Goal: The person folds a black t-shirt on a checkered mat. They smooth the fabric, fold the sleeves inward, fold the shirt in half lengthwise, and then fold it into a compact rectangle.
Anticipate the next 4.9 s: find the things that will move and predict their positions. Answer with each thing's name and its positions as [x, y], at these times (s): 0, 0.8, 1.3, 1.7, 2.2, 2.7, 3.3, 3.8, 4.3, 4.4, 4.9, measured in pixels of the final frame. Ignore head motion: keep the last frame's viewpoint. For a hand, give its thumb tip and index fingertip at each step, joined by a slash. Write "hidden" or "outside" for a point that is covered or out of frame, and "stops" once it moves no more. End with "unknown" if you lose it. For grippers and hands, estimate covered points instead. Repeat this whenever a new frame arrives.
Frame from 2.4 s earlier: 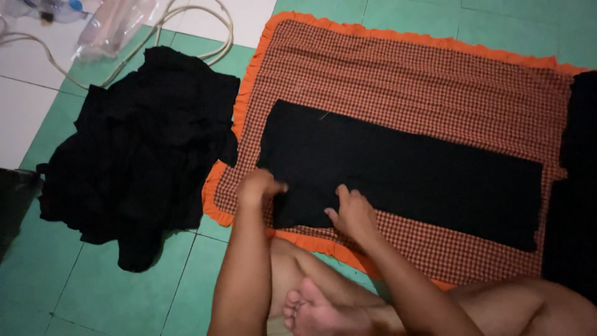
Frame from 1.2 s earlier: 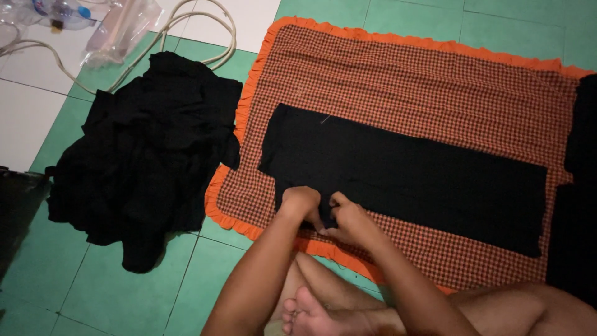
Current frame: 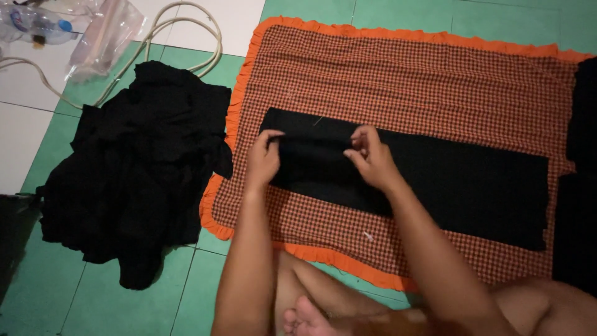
black t-shirt: [399, 181] [404, 178] [401, 179] [401, 178] [401, 179] [386, 173] [390, 175] [392, 174] [393, 175] [392, 176] [397, 176]
left hand: [275, 144]/[284, 135] [291, 118]/[285, 117] [302, 160]/[298, 133] [301, 158]/[295, 129] [299, 141]/[288, 117] [370, 190]/[377, 179] [364, 183]/[368, 181] [366, 181]/[370, 182] [361, 183]/[367, 184] [363, 186]/[368, 185] [401, 197]/[413, 167]
right hand: [348, 154]/[354, 139] [343, 150]/[339, 133] [331, 177]/[335, 143] [330, 180]/[338, 143] [337, 184]/[342, 150] [514, 241]/[520, 220] [523, 226]/[520, 219] [530, 220]/[531, 216] [532, 226]/[536, 220] [528, 229]/[532, 220] [507, 201]/[537, 176]

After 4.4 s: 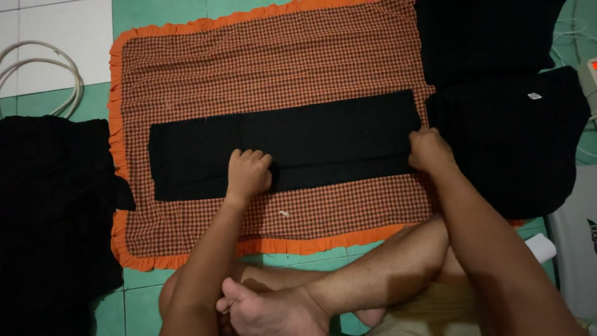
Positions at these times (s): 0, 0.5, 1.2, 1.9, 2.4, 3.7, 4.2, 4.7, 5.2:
black t-shirt: [287, 149] [286, 148] [289, 147] [292, 150] [282, 150] [274, 151] stops
left hand: [261, 168]/[265, 166] [292, 166]/[292, 136] [360, 156]/[363, 130] [389, 166]/[389, 137] [368, 152]/[371, 137] [360, 163]/[346, 150] [347, 130]/[337, 123] [353, 110]/[343, 110] [342, 108]/[333, 109]
right hand: [415, 153]/[416, 144] [387, 136]/[400, 106] [397, 135]/[417, 115] [405, 137]/[400, 113] [381, 146]/[378, 109] [376, 136]/[368, 119] [370, 140]/[374, 127] [347, 159]/[358, 160] [352, 161]/[354, 163]

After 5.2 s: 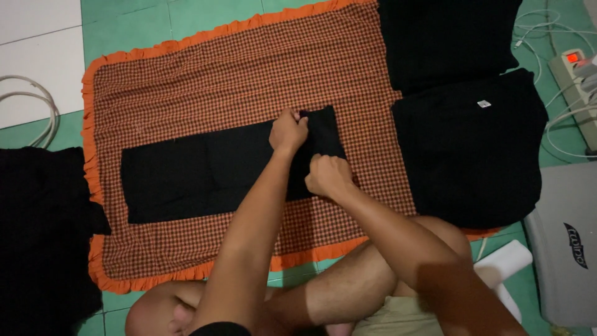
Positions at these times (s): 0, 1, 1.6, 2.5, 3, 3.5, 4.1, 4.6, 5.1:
left hand: [306, 119]/[298, 121] [306, 126]/[312, 119] [317, 148]/[307, 120] [311, 126]/[300, 121] [311, 120]/[304, 116] [281, 124]/[275, 119] [283, 135]/[273, 120] [296, 165]/[274, 131] [292, 163]/[278, 133]
right hand: [318, 173]/[320, 174] [336, 155]/[332, 127] [331, 129]/[322, 117] [316, 174]/[316, 159] [312, 169]/[319, 168] [291, 175]/[291, 178] [306, 143]/[302, 132] [310, 174]/[308, 125] [312, 169]/[307, 118]

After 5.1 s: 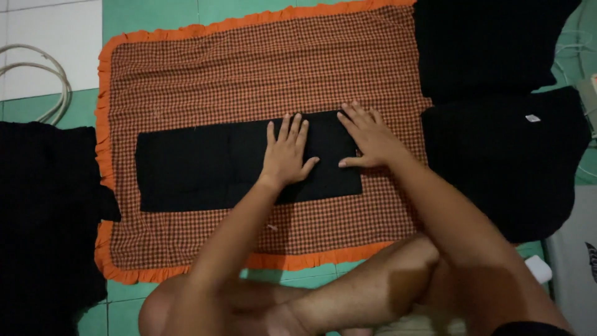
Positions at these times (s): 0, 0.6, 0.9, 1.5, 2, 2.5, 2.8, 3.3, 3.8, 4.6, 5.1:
black t-shirt: [250, 162] [248, 163] [249, 163] [250, 162] [250, 161] [221, 168] [197, 169] [196, 172] [192, 174] [174, 174] [190, 167]
left hand: [319, 163]/[307, 130] [313, 208]/[310, 192] [356, 198]/[349, 178] [356, 186]/[353, 187] [347, 176]/[343, 185] [284, 185]/[289, 184] [221, 193]/[228, 188] [158, 201]/[165, 194] [141, 213]/[157, 212] [122, 204]/[110, 203] [176, 166]/[153, 140]
right hand: [339, 170]/[338, 118] [349, 194]/[342, 136] [341, 125]/[352, 108] [344, 112]/[345, 107] [350, 112]/[338, 104] [290, 100]/[285, 94] [218, 96]/[212, 91] [148, 128]/[148, 122] [142, 135]/[149, 122] [157, 126]/[149, 113] [230, 180]/[218, 134]

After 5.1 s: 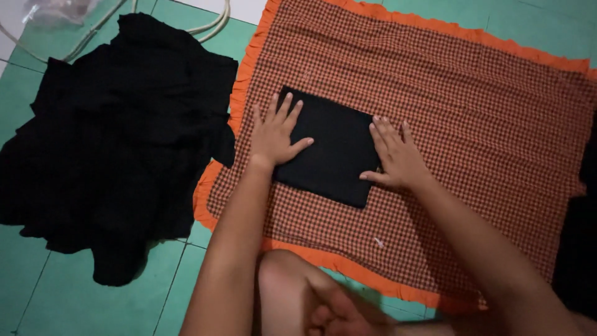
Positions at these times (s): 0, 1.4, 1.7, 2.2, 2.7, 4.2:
black t-shirt: [325, 147] [323, 148] [324, 145] [326, 146] [325, 147] [357, 135]
left hand: [315, 141]/[300, 104] [337, 150]/[331, 109] [327, 161]/[322, 119] [321, 157]/[311, 115] [288, 125]/[293, 119] [297, 114]/[313, 98]
right hand: [359, 178]/[370, 128] [348, 177]/[372, 121] [323, 193]/[346, 134] [325, 196]/[348, 138] [271, 182]/[276, 160] [390, 146]/[388, 137]

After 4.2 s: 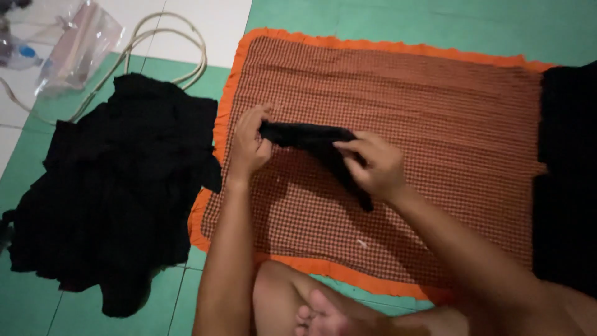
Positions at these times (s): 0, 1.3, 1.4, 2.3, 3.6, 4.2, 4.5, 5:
black t-shirt: [315, 149] [373, 188] [374, 188] [376, 188] [372, 187] [368, 189] [371, 187] [444, 165]
left hand: [264, 139]/[275, 124] [339, 154]/[338, 139] [339, 154]/[339, 137] [356, 159]/[347, 137] [329, 144]/[322, 134] [334, 146]/[327, 131] [334, 144]/[331, 134] [387, 140]/[396, 117]
right hand: [343, 154]/[338, 147] [406, 146]/[411, 141] [410, 142]/[414, 139] [393, 156]/[393, 138] [405, 151]/[418, 137] [395, 150]/[405, 139] [406, 148]/[416, 140] [509, 152]/[525, 128]

